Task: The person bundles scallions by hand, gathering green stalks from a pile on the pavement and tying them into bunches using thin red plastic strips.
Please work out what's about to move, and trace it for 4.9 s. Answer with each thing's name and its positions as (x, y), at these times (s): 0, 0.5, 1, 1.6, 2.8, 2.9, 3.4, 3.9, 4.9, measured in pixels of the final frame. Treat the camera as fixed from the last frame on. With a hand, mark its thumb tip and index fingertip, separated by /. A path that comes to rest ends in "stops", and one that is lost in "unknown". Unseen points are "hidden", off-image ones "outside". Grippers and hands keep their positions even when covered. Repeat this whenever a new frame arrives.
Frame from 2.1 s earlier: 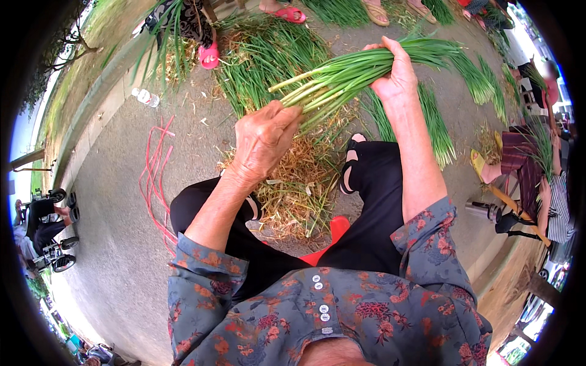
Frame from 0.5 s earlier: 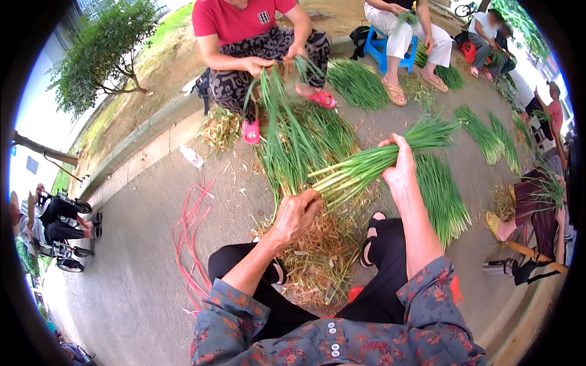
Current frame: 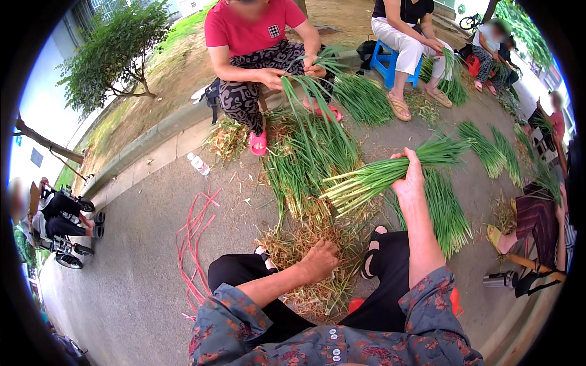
bunch of green scallions: (390, 171) (385, 167) (388, 166) (380, 167) (365, 170) (365, 169) (364, 173) (356, 174) (372, 197)
left hand: (330, 266)/(331, 262) (334, 266)/(350, 254) (337, 258)/(354, 241) (352, 244)/(360, 229) (342, 208)/(339, 191) (340, 204)/(340, 191) (349, 214)/(347, 198) (356, 229)/(348, 201) (353, 239)/(357, 229)
right hand: (406, 147)/(405, 152) (401, 142)/(399, 147) (402, 139)/(399, 144) (390, 139)/(386, 144) (371, 146)/(359, 146) (372, 146)/(358, 144) (373, 147)/(352, 146) (367, 148)/(347, 146) (376, 171)/(367, 172)

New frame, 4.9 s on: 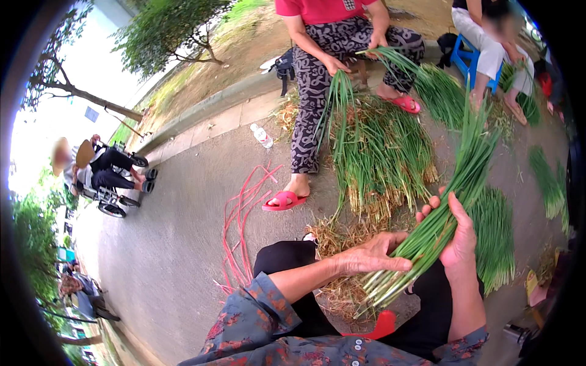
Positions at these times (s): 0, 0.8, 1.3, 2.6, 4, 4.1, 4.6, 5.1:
bunch of green scallions: (443, 222) (491, 252) (474, 244) (457, 227) hidden hidden (478, 183) (472, 175)
right hand: (455, 193)/(445, 190) (506, 224)/(494, 212) (492, 213)/(482, 206) (481, 166)/(474, 164) (481, 170)/(472, 171) (486, 172)/(475, 173) (480, 171)/(473, 172) (471, 163)/(460, 166)

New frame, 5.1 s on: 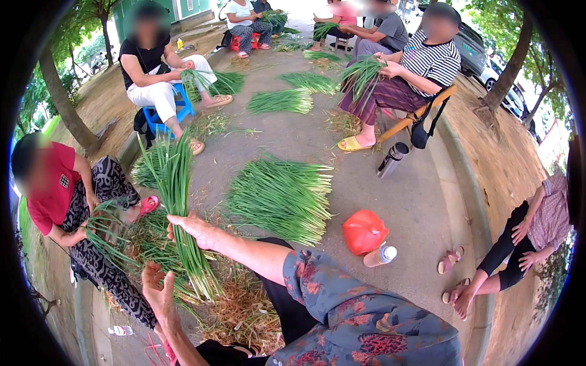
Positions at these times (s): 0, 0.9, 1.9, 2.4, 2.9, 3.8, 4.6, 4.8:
bunch of green scallions: (179, 218) (180, 231) (192, 217) (218, 195) (191, 216) (153, 268) (161, 255) (159, 256)
left hand: (169, 273)/(152, 262) (180, 281)/(177, 273) (170, 265)/(173, 265) (178, 259)/(177, 256) (181, 265)/(183, 264) (157, 303)/(158, 301) (178, 293)/(177, 287) (176, 297)/(174, 292)
right hand: (167, 216)/(169, 224) (165, 220)/(165, 225) (189, 237)/(186, 240) (223, 234)/(219, 233) (182, 220)/(182, 219) (142, 269)/(145, 271) (149, 256)/(150, 259) (147, 258)/(149, 262)

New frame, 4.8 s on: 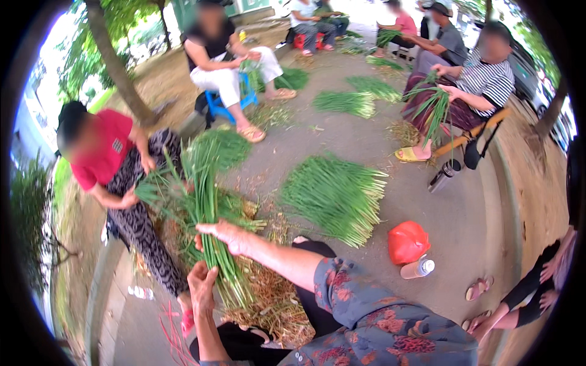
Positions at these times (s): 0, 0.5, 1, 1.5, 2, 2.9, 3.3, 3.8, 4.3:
bunch of green scallions: (209, 227) (210, 220) (214, 220) (212, 233) (214, 232) (213, 231) (214, 230) (218, 231) (235, 214)
thin withered scallion leaf: hidden hidden hidden hidden hidden (215, 253) (214, 250) (187, 247) (207, 272)
left hand: (216, 269)/(214, 264) (209, 266)/(207, 260) (218, 269)/(215, 261) (218, 272)/(217, 266) (221, 261)/(212, 250) (219, 257)/(220, 255) (215, 255)/(218, 258) (177, 266)/(181, 264) (202, 279)/(204, 279)
right hand: (197, 226)/(197, 231) (199, 221)/(198, 225) (202, 218)/(203, 223) (201, 221)/(198, 225) (201, 222)/(198, 225) (201, 225)/(200, 227) (202, 227)/(201, 226) (204, 227)/(205, 226) (221, 196)/(219, 195)

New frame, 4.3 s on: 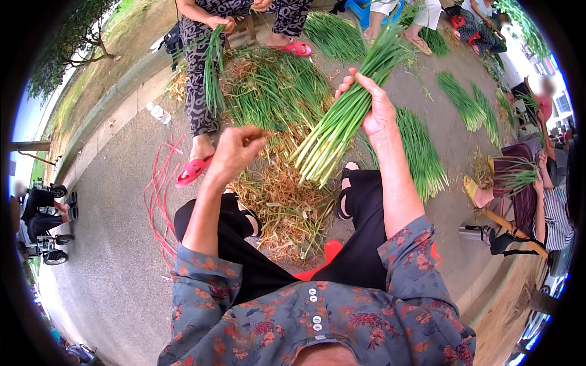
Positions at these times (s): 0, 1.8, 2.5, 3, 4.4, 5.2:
bunch of green scallions: (355, 101) (370, 89) (366, 87) (360, 87) (353, 85) (352, 85)
left hand: (262, 136)/(263, 138) (266, 123)/(263, 127) (260, 141)/(259, 137) (260, 140)/(260, 129) (292, 146)/(289, 138) (292, 145)/(289, 134)
right hand: (359, 74)/(351, 70) (367, 76)/(363, 68) (362, 76)/(360, 67) (356, 76)/(352, 66) (347, 77)/(343, 67) (346, 75)/(343, 67)

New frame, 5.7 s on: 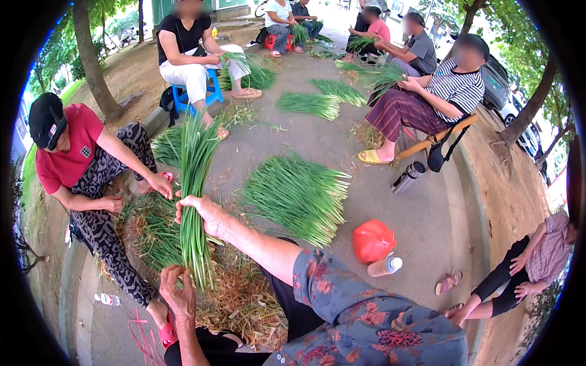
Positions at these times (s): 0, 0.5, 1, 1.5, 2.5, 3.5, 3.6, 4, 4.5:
bunch of green scallions: (191, 203) (199, 203) (207, 203) (191, 217) (197, 224) (200, 219) (198, 219) (198, 220) (203, 217)
left hand: (186, 273)/(182, 272) (169, 267)/(177, 269) (178, 268)/(182, 269) (213, 267)/(182, 247) (196, 264)/(193, 247) (193, 265)/(181, 255) (198, 267)/(187, 257) (192, 265)/(185, 265) (146, 278)/(153, 279)
right hand: (181, 201)/(179, 195) (191, 190)/(186, 186) (197, 180)/(193, 176) (180, 193)/(179, 198) (181, 195)/(175, 199) (184, 196)/(186, 199) (182, 196)/(185, 198) (181, 199)/(185, 204) (188, 195)/(192, 198)

